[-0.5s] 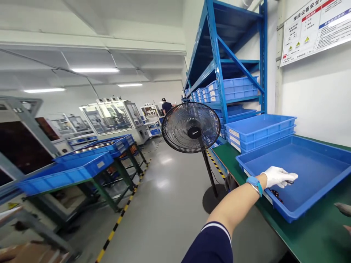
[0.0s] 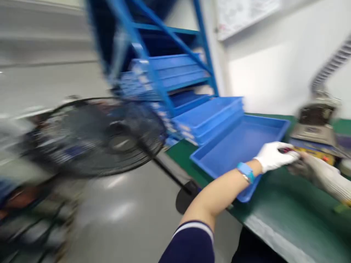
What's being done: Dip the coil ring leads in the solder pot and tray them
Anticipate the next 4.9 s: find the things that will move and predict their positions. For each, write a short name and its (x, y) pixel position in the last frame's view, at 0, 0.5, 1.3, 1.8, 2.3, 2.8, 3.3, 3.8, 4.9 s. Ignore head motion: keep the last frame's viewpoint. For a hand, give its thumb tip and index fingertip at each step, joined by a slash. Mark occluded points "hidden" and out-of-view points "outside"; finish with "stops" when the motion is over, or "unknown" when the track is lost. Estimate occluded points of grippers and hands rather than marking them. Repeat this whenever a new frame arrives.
red and black coil ring: (287, 150) (280, 154) (286, 159) (293, 151) (291, 151) (290, 151) (307, 134) (307, 123) (284, 148)
left hand: (298, 164)/(293, 154) (285, 158)/(280, 147) (290, 165)/(288, 152) (280, 143)/(280, 150) (284, 148)/(281, 156) (279, 140)/(280, 153) (299, 169)/(292, 176) (300, 183)/(298, 183) (291, 155)/(286, 152)
right hand: (296, 158)/(284, 164) (295, 144)/(285, 153) (291, 160)/(286, 149) (297, 151)/(295, 143) (293, 152)/(292, 145) (292, 152)/(292, 142) (310, 135)/(309, 125) (309, 127)/(305, 120) (281, 150)/(280, 145)

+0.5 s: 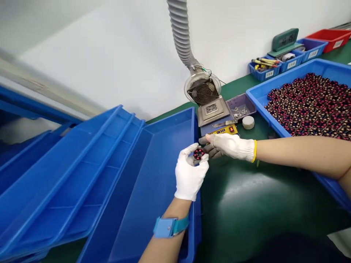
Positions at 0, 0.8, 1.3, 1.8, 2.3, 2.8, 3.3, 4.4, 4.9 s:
red and black coil ring: (199, 154) (208, 156) (208, 142) (207, 144) (203, 148) (209, 115) (206, 98) (197, 148) (206, 124)
left hand: (207, 155)/(196, 145) (214, 160)/(206, 145) (184, 152)/(194, 156) (194, 153)/(198, 164) (178, 152)/(194, 162) (221, 163)/(222, 171) (231, 174)/(231, 167) (206, 153)/(203, 148) (215, 154)/(212, 147)
right hand: (203, 137)/(202, 151) (212, 154)/(202, 144) (211, 142)/(205, 131) (208, 144)/(205, 135) (205, 149)/(200, 135) (211, 115)/(205, 103) (209, 103)/(202, 95) (194, 154)/(192, 145) (203, 122)/(207, 123)

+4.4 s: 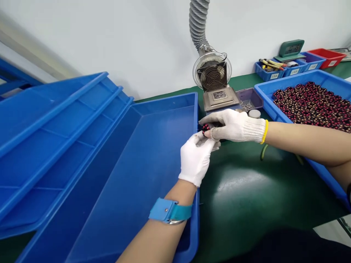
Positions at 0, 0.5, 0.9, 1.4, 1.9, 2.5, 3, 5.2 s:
red and black coil ring: (207, 129) (218, 106) (226, 82) (228, 82) (225, 80) (224, 88) (224, 98) hidden
left hand: (219, 134)/(212, 131) (228, 136)/(220, 132) (230, 136)/(224, 136) (231, 138)/(224, 138) (232, 140)/(226, 138) (233, 142)/(227, 140) (233, 141)/(226, 140) (229, 137)/(220, 136)
right hand: (206, 134)/(202, 125) (216, 104)/(218, 106) (226, 82)/(226, 83) (224, 88)/(225, 85) (224, 77)/(226, 82) (223, 82)/(223, 84) (223, 94)/(219, 96) (268, 97)/(272, 91)

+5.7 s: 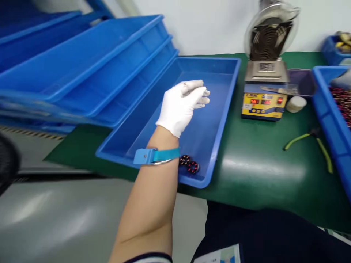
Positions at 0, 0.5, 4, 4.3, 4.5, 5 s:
copper and black coil ring: (185, 159) (185, 155) hidden (260, 101) (265, 94) (268, 94)
left hand: (210, 97)/(206, 89) (183, 158)/(190, 146) unknown

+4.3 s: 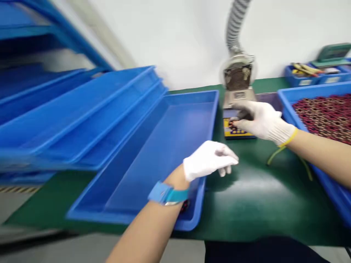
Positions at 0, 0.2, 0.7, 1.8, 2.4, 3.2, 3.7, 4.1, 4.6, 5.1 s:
copper and black coil ring: (235, 127) (233, 123) (229, 126) (247, 81) (233, 96) (215, 115) (226, 122) (248, 73) hidden hidden
left hand: (241, 155)/(238, 157) (247, 149)/(233, 138) (216, 121)/(219, 132) (249, 161)/(240, 166) (248, 164)/(243, 160) (225, 127)/(219, 121) (226, 128)/(224, 126) (235, 131)/(232, 129) (236, 133)/(233, 131) (237, 134)/(233, 132)
right hand: (239, 122)/(237, 107) (234, 122)/(230, 107) (231, 125)/(226, 108) (247, 83)/(243, 72) (244, 85)/(238, 80) (215, 111)/(215, 99) (224, 119)/(223, 122) (245, 83)/(245, 83) (245, 86)/(247, 81) (244, 87)/(246, 82)

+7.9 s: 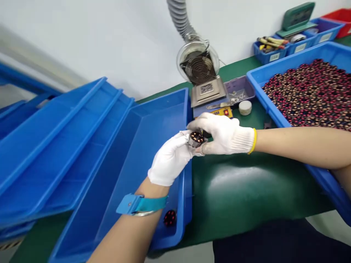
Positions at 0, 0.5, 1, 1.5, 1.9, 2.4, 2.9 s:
copper and black coil ring: (196, 139) (194, 136) (189, 137) (192, 137) (188, 140) (192, 133) (193, 129)
left hand: (188, 137)/(193, 135) (207, 140)/(198, 130) (202, 141)/(191, 128) (195, 145)/(193, 147) (192, 141)/(188, 153) (185, 140)/(187, 150) (155, 132)/(175, 140)
right hand: (198, 150)/(189, 129) (207, 142)/(186, 123) (210, 130)/(199, 113) (206, 135)/(193, 118) (205, 136)/(194, 120) (200, 133)/(194, 116) (199, 131)/(194, 113)

